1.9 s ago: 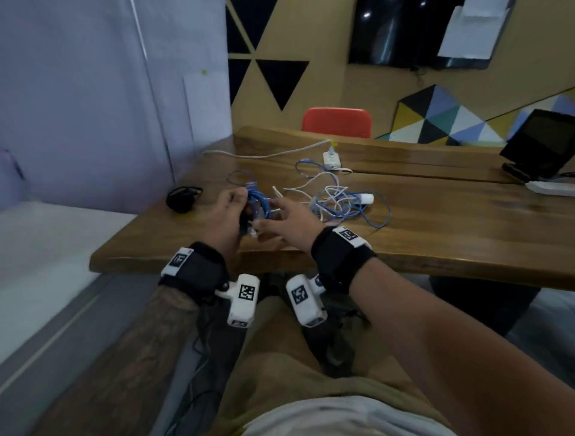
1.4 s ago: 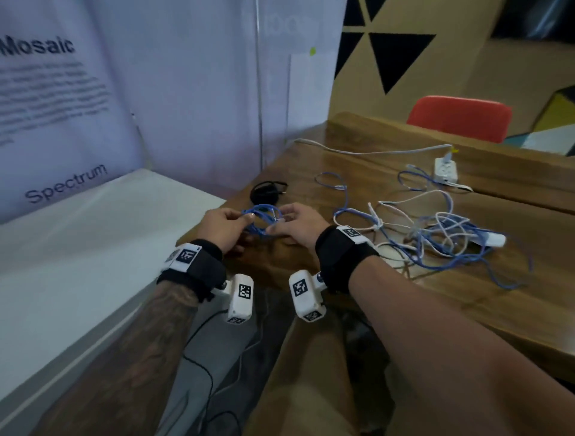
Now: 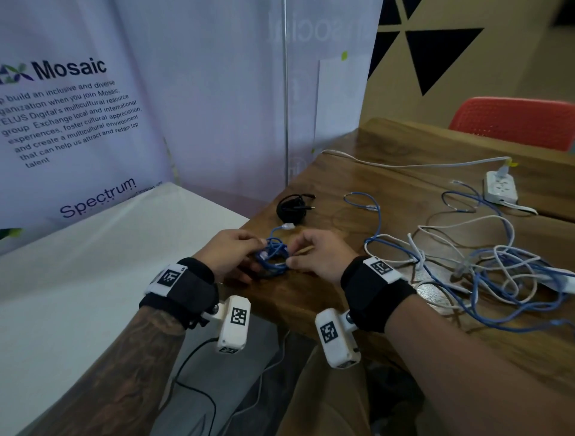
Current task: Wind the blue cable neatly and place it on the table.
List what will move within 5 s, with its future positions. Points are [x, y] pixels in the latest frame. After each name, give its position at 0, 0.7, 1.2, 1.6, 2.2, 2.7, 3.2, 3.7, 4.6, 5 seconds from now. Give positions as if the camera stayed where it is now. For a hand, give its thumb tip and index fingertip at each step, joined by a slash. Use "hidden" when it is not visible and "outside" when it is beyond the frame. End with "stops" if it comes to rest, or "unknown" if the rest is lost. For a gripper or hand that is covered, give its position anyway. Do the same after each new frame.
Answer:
blue ethernet cable: [273, 254] [326, 245] [345, 235] [360, 236] [379, 235] [392, 228] [398, 230] [400, 224] [400, 207] [396, 213]
left hand: [266, 240]/[265, 243] [319, 227]/[336, 226] [341, 217]/[345, 220] [358, 214]/[365, 217] [383, 214]/[384, 216] [397, 226]/[409, 202] [403, 222]/[419, 200] [403, 210]/[412, 203] [400, 190]/[402, 198] [393, 190]/[393, 188]
right hand: [287, 262]/[292, 253] [350, 221]/[343, 216] [379, 229]/[366, 223] [378, 241]/[375, 215] [398, 229]/[396, 214] [400, 225]/[404, 208] [404, 228]/[413, 207] [405, 226]/[409, 208] [407, 228]/[410, 201] [426, 218]/[427, 205]

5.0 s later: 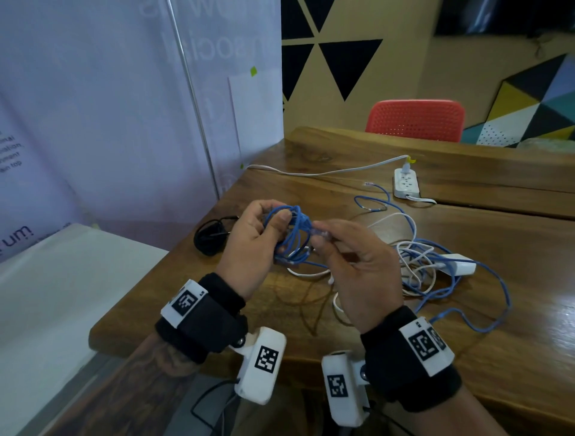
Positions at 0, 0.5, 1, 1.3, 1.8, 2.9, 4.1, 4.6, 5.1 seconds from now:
blue ethernet cable: [292, 234] [306, 217] [308, 216] [300, 213] [299, 216] [301, 230] [292, 213] [302, 225] [311, 209]
left hand: [284, 212]/[287, 209] [299, 212]/[299, 195] [301, 216]/[307, 194] [289, 200]/[298, 189] [292, 204]/[303, 197] [290, 206]/[298, 211] [300, 210]/[301, 194] [301, 210]/[309, 211] [294, 186]/[308, 190]
right hand: [316, 237]/[315, 223] [304, 239]/[308, 216] [309, 225]/[336, 220] [324, 215]/[337, 208] [307, 225]/[311, 215] [359, 209]/[351, 205] [334, 214]/[334, 220] [357, 187]/[361, 194] [310, 209]/[310, 211]

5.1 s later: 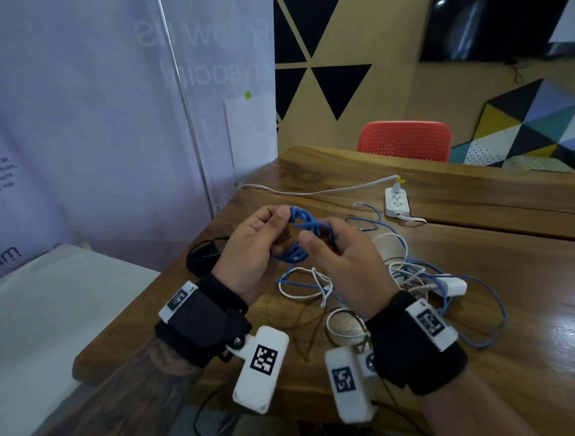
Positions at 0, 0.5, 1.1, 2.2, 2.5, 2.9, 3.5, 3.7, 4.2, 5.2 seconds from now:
blue ethernet cable: [301, 234] [296, 246] [302, 247] [293, 241] [278, 236] [242, 251] [174, 297] stops
blue ethernet cable: [415, 274] [415, 274] [415, 274] [415, 274] [415, 274] [415, 274] [415, 274] [415, 274] [415, 274] [392, 235]
left hand: [285, 211]/[298, 215] [284, 229]/[296, 225] [291, 231]/[301, 223] [282, 229]/[292, 223] [269, 220]/[276, 219] [232, 232]/[239, 239] [165, 284]/[163, 289] [158, 277]/[160, 281] [187, 216]/[182, 224] [322, 271]/[328, 266]
right hand: [300, 234]/[300, 236] [326, 230]/[323, 218] [324, 235]/[317, 232] [308, 238]/[312, 219] [294, 237]/[314, 253] [277, 238]/[298, 249] [179, 301]/[188, 282] [184, 301]/[192, 280] [236, 245]/[241, 247] [380, 214]/[385, 225]

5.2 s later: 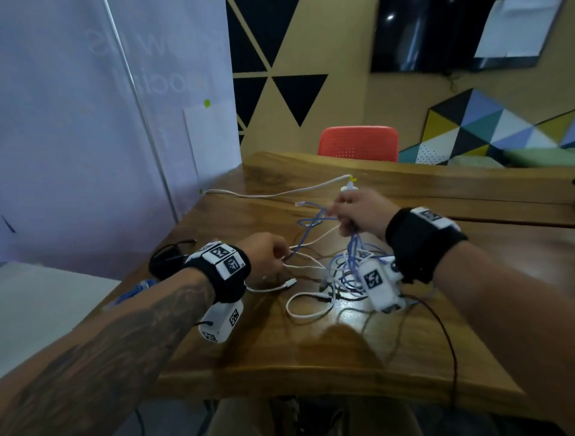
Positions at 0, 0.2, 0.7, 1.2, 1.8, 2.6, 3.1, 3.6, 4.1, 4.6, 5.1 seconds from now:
blue ethernet cable: [328, 220] [356, 144] [387, 119] [338, 175] [383, 93] [391, 108] outside [354, 328] [333, 401] [352, 343] [312, 332]
left hand: [281, 263]/[286, 258] [288, 241]/[292, 238] [311, 202]/[300, 215] [330, 138]/[332, 154] [373, 177]/[356, 166] [329, 107]/[339, 109] outside [272, 271]/[285, 302] [316, 392]/[329, 418] [296, 425]/outside [291, 393]/[289, 389]
right hand: [325, 206]/[330, 216] [372, 127]/[370, 138] [425, 73]/[416, 82] [327, 176]/[333, 186] [400, 59]/[397, 81] [453, 68]/[475, 95] unknown

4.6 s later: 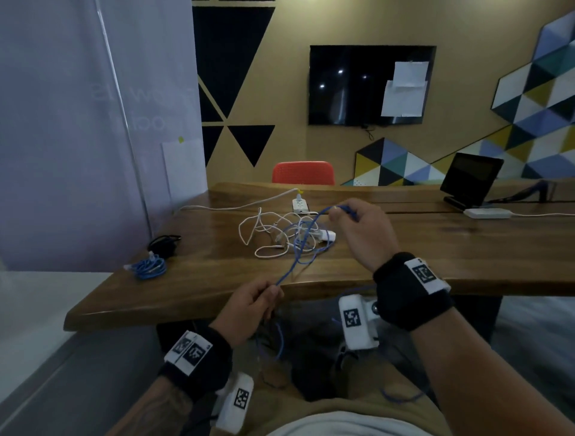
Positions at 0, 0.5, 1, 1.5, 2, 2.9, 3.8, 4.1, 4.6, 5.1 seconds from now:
blue ethernet cable: [303, 245] [279, 248] [295, 271] [289, 255] [277, 277] [268, 280] [286, 294] [287, 291] [264, 299] [251, 309]
left hand: [276, 286]/[281, 298] [272, 267]/[271, 263] [274, 282]/[284, 284] [262, 306]/[268, 317] [265, 294]/[270, 307] [245, 285]/[250, 283] [273, 304]/[289, 316] [281, 311]/[298, 313] [254, 277]/[261, 270] [240, 284]/[248, 279]
right hand: [332, 209]/[329, 220] [271, 267]/[279, 268] [304, 272]/[287, 251] [323, 209]/[328, 213] [285, 272]/[290, 278] [297, 292]/[297, 295] [297, 273]/[292, 271] [302, 265]/[294, 260] [283, 316]/[270, 314] [261, 334]/[279, 338]

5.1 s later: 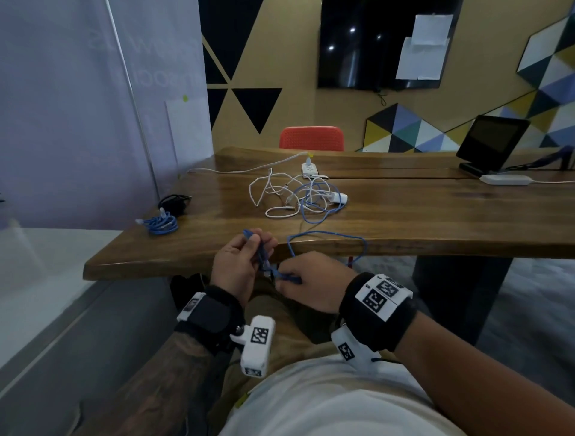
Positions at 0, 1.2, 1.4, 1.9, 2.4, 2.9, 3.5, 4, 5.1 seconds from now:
blue ethernet cable: [266, 261] [259, 262] [266, 261] [298, 264] [263, 258] [296, 257] [268, 256] [295, 267] [273, 251]
left hand: [254, 238]/[261, 233] [236, 233]/[244, 231] [259, 239]/[268, 238] [292, 255]/[306, 265] [251, 236]/[257, 230] [291, 250]/[306, 264] [261, 238]/[268, 234] [298, 249]/[308, 268] [269, 240]/[279, 241]
right hand: [277, 283]/[294, 288] [280, 296]/[282, 302] [279, 277]/[285, 284] [310, 239]/[303, 232] [285, 292]/[287, 299] [307, 239]/[305, 236] [291, 294]/[289, 300] [307, 251]/[299, 245] [296, 265]/[286, 263]

